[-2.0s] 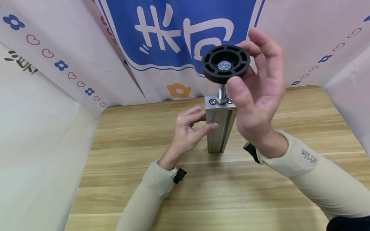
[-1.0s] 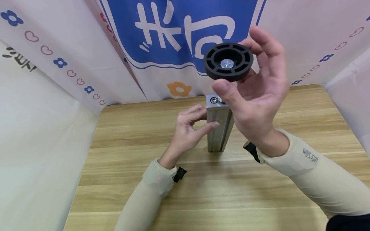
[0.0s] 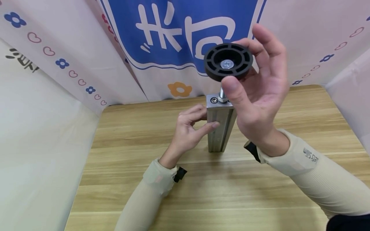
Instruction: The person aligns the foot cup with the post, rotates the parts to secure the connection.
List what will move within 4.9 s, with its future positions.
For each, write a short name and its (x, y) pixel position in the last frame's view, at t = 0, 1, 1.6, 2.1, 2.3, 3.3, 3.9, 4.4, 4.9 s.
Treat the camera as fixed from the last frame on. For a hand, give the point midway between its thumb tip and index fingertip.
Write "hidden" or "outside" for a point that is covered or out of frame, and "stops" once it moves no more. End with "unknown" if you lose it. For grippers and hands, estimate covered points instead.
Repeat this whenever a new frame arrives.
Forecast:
right hand: (236, 52) (241, 46) (230, 53) unknown

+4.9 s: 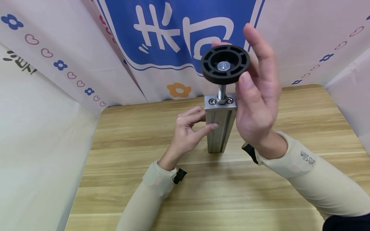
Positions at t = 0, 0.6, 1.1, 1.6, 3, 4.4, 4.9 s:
right hand: (241, 51) (228, 55) unknown

